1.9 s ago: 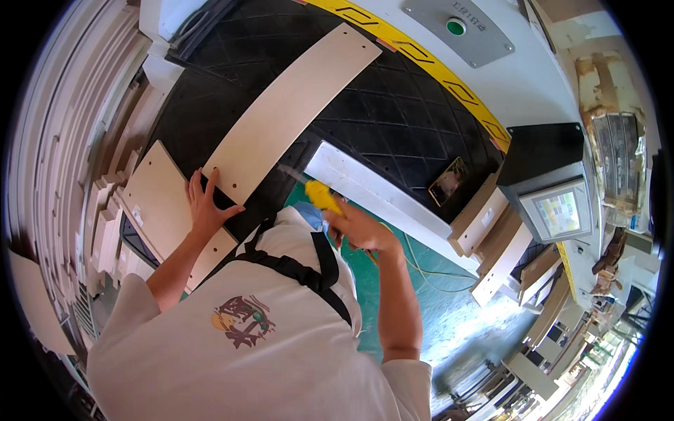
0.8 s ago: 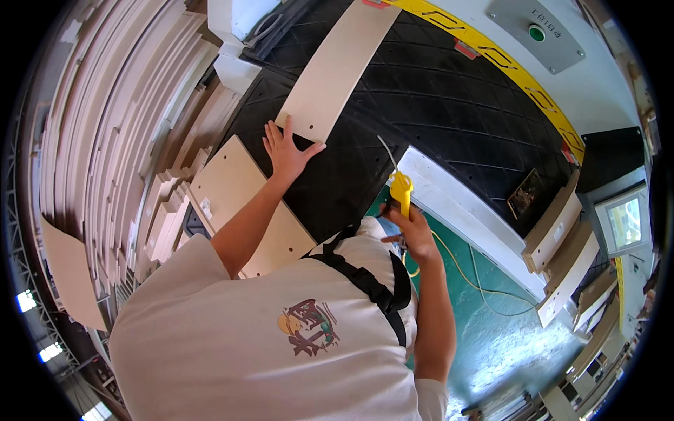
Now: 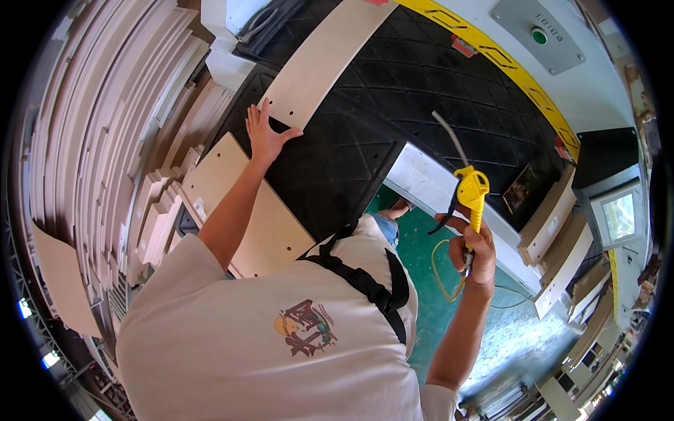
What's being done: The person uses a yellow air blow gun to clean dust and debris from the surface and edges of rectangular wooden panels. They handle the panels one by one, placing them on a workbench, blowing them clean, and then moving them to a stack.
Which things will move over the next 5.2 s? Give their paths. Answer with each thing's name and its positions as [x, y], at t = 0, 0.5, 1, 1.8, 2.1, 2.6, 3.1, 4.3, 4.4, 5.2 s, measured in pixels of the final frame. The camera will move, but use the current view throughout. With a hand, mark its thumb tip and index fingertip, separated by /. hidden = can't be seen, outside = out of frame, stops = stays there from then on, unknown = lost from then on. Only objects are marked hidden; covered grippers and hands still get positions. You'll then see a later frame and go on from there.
yellow air blow gun: [472, 189] [482, 157] [489, 199] [469, 178] [480, 150] [535, 124] [471, 143] [451, 292] [448, 294] [394, 353]
long narrow wooden panel with drilled holes: [319, 58] [322, 57] [321, 59] [333, 63] [331, 64] [330, 63] [332, 62] [350, 62] stops
left hand: [302, 132]/[264, 99] [299, 132]/[265, 100] [300, 132]/[269, 102] [317, 140]/[277, 105] [316, 139]/[278, 105] [316, 140]/[280, 106] [311, 139]/[277, 108] [369, 127]/[369, 102] [381, 127]/[384, 103] [383, 114]/[384, 91]
right hand: [467, 230]/[455, 205] [459, 197]/[462, 167] [463, 210]/[473, 198] [446, 215]/[450, 188] [454, 189]/[458, 163] [504, 147]/[511, 126] [463, 167]/[451, 166] [444, 306]/[428, 300] [441, 308]/[427, 301] [387, 360]/[376, 362]

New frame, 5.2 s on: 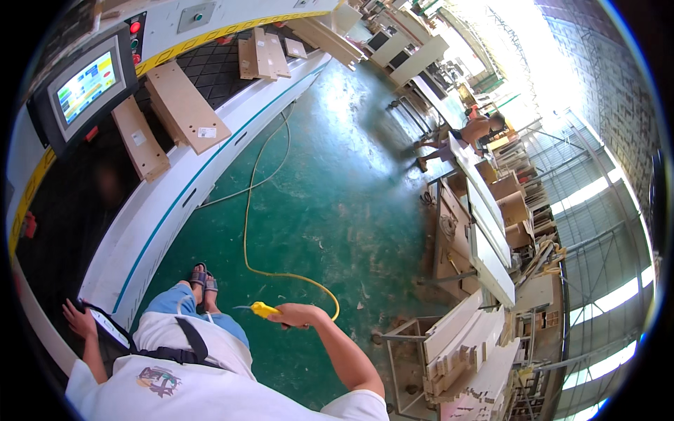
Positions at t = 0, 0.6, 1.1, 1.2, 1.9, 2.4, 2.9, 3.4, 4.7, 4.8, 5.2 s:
yellow air blow gun: [263, 310] [260, 310] [204, 298] [210, 300] [261, 322] [208, 313] [207, 315] [210, 316] [289, 297] [281, 329] [284, 305]
left hand: [80, 302]/[65, 298] [89, 304]/[72, 293] [69, 299]/[67, 299] [74, 268]/[72, 268] [113, 184]/[110, 191] [113, 186]/[110, 189] [114, 187]/[110, 191] [116, 193]/[108, 191] [115, 192]/[108, 192] [116, 193]/[108, 191] [104, 176]/[104, 190]
right hand: [268, 319]/[279, 325] [271, 320]/[275, 324] [213, 311]/[213, 315] [218, 309]/[221, 316] [267, 330]/[278, 331] [211, 315]/[217, 312] [214, 316]/[221, 312] [219, 317]/[224, 315] [290, 308]/[286, 324] [294, 324]/[295, 339] [294, 311]/[281, 323]

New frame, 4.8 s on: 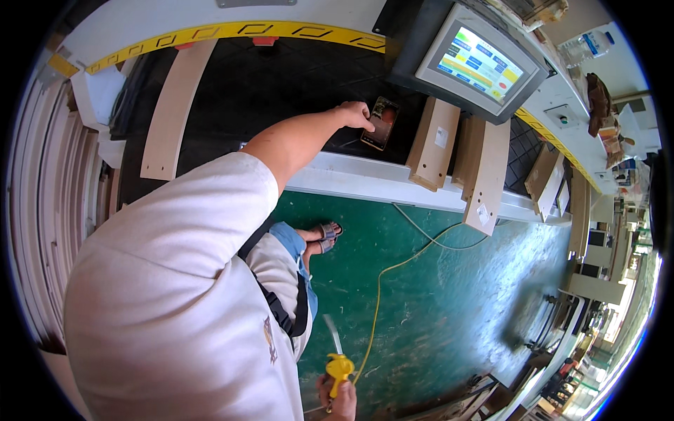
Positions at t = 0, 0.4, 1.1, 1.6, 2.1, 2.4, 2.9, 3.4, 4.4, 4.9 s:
yellow air blow gun: [339, 368] [365, 366] [318, 327] [329, 253] [303, 238] [289, 210] [297, 200] [307, 205] [312, 209] [326, 226]
long narrow wooden panel with drilled holes: [174, 106] [174, 106] [180, 109] [185, 109] [211, 126] stops
left hand: [371, 131]/[364, 118] [378, 108]/[363, 112] [199, 93]/[177, 77] [203, 104]/[184, 78] [215, 148]/[226, 107] [237, 121]/[221, 103] [233, 103]/[196, 106] stops
right hand: [352, 380]/[334, 379] [366, 379]/[344, 366] [327, 339]/[315, 330] [337, 269]/[309, 251] [307, 249]/[318, 239] [296, 217]/[310, 205] [301, 206]/[316, 196] [307, 234]/[321, 218] [306, 239]/[321, 223] [316, 246]/[315, 235]

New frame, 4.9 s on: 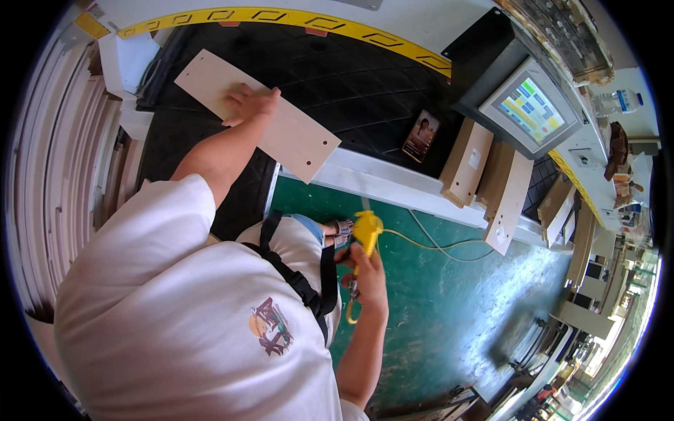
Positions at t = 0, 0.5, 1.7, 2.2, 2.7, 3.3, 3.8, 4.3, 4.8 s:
yellow air blow gun: [366, 229] [370, 233] [339, 162] [343, 64] [333, 73] [299, 181] [432, 335] [377, 333] [365, 258]
long narrow wooden panel with drilled holes: [256, 113] [223, 106] [207, 86] [204, 82] [209, 83] [209, 84] [218, 82] stops
left hand: [278, 92]/[242, 85] [246, 103]/[219, 80] [225, 106]/[203, 83] [226, 107]/[204, 83] [224, 106]/[203, 83] [229, 93]/[212, 74] [382, 111]/[380, 104] [407, 134]/[401, 128] [406, 145]/[404, 131]
right hand: [355, 248]/[352, 237] [366, 260]/[354, 236] [333, 197]/[321, 178] [303, 129]/[321, 79] [297, 134]/[314, 87] [294, 206]/[296, 212] [399, 350]/[405, 337] [361, 348]/[362, 331] [354, 281]/[352, 272]

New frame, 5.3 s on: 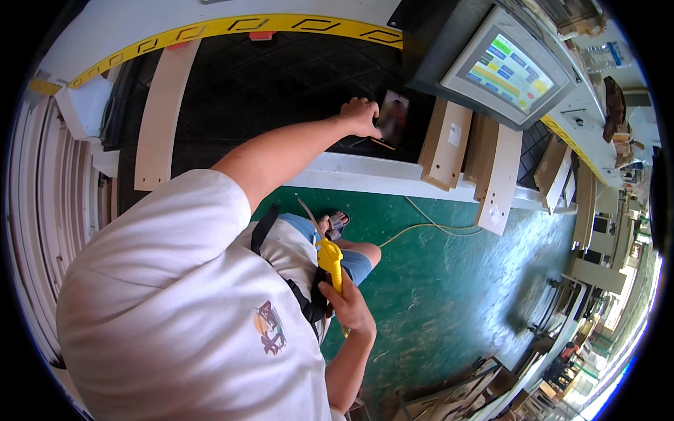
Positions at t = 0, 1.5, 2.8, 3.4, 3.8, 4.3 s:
yellow air blow gun: [330, 258] [332, 253] [342, 261] [382, 327] stops
left hand: [378, 136]/[372, 116] [376, 116]/[375, 116] stops
right hand: [321, 285]/[325, 269] [325, 283]/[331, 262] [331, 290]/[335, 275] [364, 344]/[370, 328] stops

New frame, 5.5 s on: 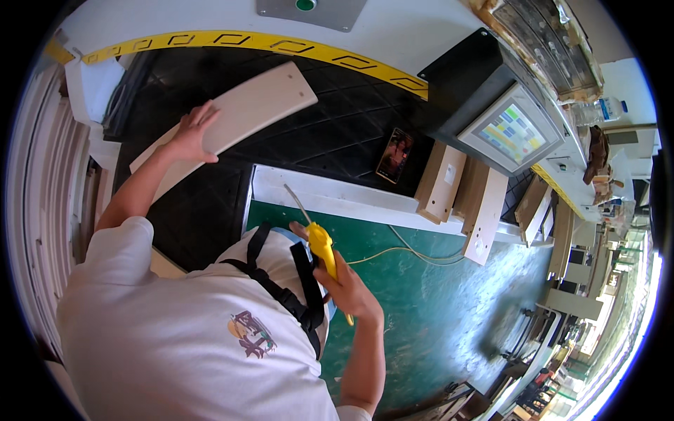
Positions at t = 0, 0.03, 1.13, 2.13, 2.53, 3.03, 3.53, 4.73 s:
yellow air blow gun: [320, 242] [320, 239] [353, 209] [342, 242] [352, 245] [344, 274] stops
long narrow wooden panel with drilled holes: [221, 124] [224, 128] [231, 157] [232, 156] [233, 155] [230, 153] [231, 128] [221, 131]
left hand: [210, 159]/[218, 109] [211, 164]/[222, 114] [267, 185]/[279, 140] [282, 181]/[291, 140] [281, 182]/[292, 140] [266, 166]/[285, 140] [264, 110]/[257, 94] [234, 158]/[233, 107]
right hand: [317, 271]/[328, 251] [316, 266]/[328, 244] [348, 238]/[362, 224] [344, 267]/[353, 254] [343, 267]/[356, 259] [337, 290]/[340, 277] [333, 288]/[335, 280] [334, 287]/[334, 278]

